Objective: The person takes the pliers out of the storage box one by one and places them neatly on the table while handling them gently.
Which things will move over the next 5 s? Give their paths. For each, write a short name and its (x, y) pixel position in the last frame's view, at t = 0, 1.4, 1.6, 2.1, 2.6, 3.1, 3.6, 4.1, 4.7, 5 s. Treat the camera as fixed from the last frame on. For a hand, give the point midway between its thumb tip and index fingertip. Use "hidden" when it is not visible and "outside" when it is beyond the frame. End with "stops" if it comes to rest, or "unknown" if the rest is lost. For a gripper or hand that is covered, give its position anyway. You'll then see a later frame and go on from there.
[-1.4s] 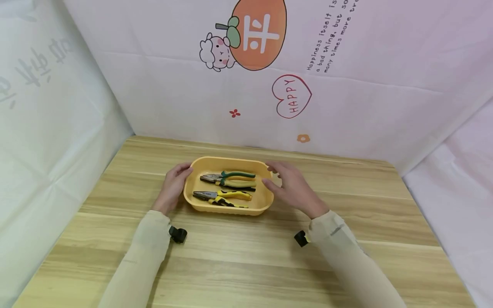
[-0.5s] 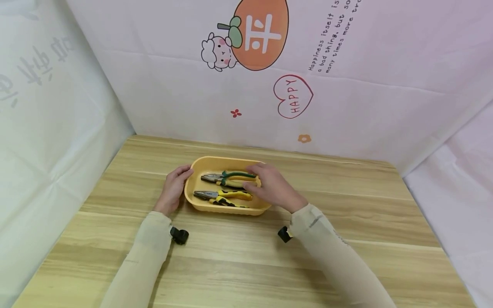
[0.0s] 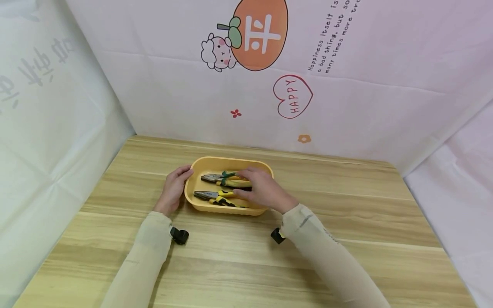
yellow and black needle-nose pliers: (223, 196) (222, 196) (222, 195) (222, 196) (225, 192) (229, 181) (238, 176) (244, 171) (257, 169) (269, 169)
right hand: (239, 185) (232, 198) (232, 199) (232, 199) (233, 195) (238, 185) (246, 181) (252, 177) (265, 174) (276, 175)

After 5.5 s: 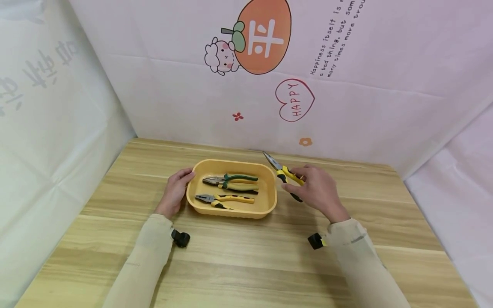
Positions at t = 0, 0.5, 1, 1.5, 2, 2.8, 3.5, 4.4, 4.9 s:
yellow and black needle-nose pliers: (285, 174) (293, 175) (298, 179) (299, 182) (297, 185) (292, 189) stops
right hand: (291, 179) (300, 181) (304, 184) (304, 187) (303, 191) (296, 198) (294, 197) stops

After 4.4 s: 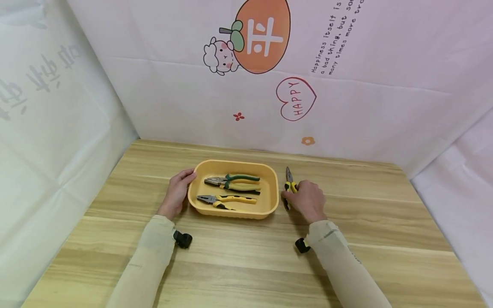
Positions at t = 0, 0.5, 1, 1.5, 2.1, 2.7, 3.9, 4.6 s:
right hand: (294, 195) (295, 195) (299, 184) (292, 180) (280, 176) (266, 176) (260, 178) (254, 178)

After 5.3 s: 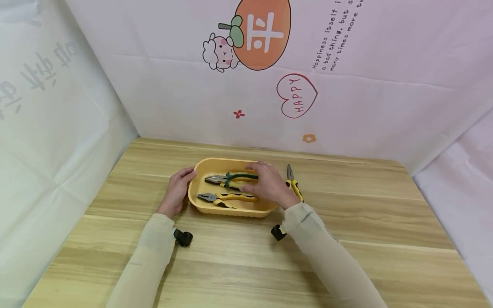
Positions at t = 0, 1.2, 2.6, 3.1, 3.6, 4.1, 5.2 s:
green and yellow combination pliers: (232, 181) (232, 180) (232, 180) (233, 180) (234, 177) (235, 175) (253, 168)
right hand: (247, 177) (242, 177) (241, 179) (240, 180) (242, 178) (242, 178) (261, 173)

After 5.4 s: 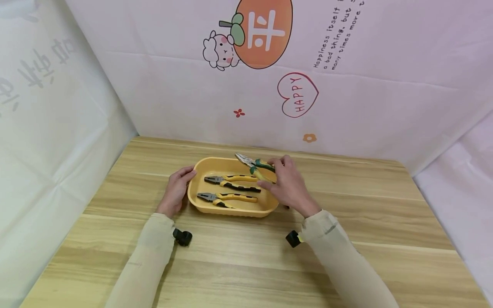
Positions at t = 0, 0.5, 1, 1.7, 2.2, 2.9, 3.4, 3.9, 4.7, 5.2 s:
green and yellow combination pliers: (260, 168) (271, 170) (280, 171) (289, 171) (296, 172) (306, 174) (313, 177) (316, 179) (315, 183) (315, 183)
right hand: (267, 173) (279, 174) (288, 175) (297, 176) (304, 177) (314, 179) (319, 183) (320, 188) stops

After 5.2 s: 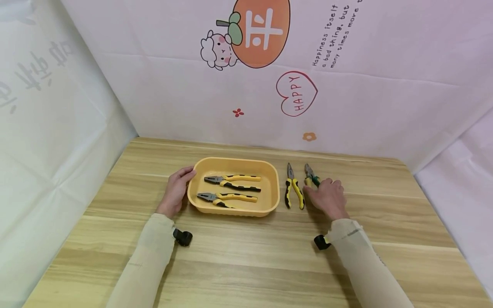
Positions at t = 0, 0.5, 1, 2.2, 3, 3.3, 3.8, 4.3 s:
right hand: (319, 189) (319, 189) (319, 189) (319, 189) (313, 180) (307, 178) (295, 176) (286, 175)

